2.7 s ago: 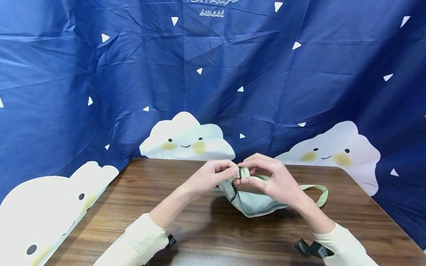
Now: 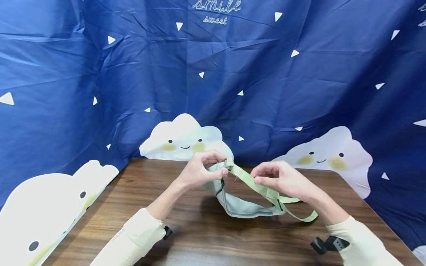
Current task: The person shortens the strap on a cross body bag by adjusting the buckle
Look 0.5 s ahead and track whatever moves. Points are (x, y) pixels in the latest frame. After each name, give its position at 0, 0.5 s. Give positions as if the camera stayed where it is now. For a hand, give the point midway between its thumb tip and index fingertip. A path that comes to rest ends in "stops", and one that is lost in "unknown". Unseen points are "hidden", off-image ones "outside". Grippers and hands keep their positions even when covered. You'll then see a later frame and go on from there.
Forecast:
light green crossbody bag: (242, 205) (230, 208)
left hand: (232, 166) (227, 147)

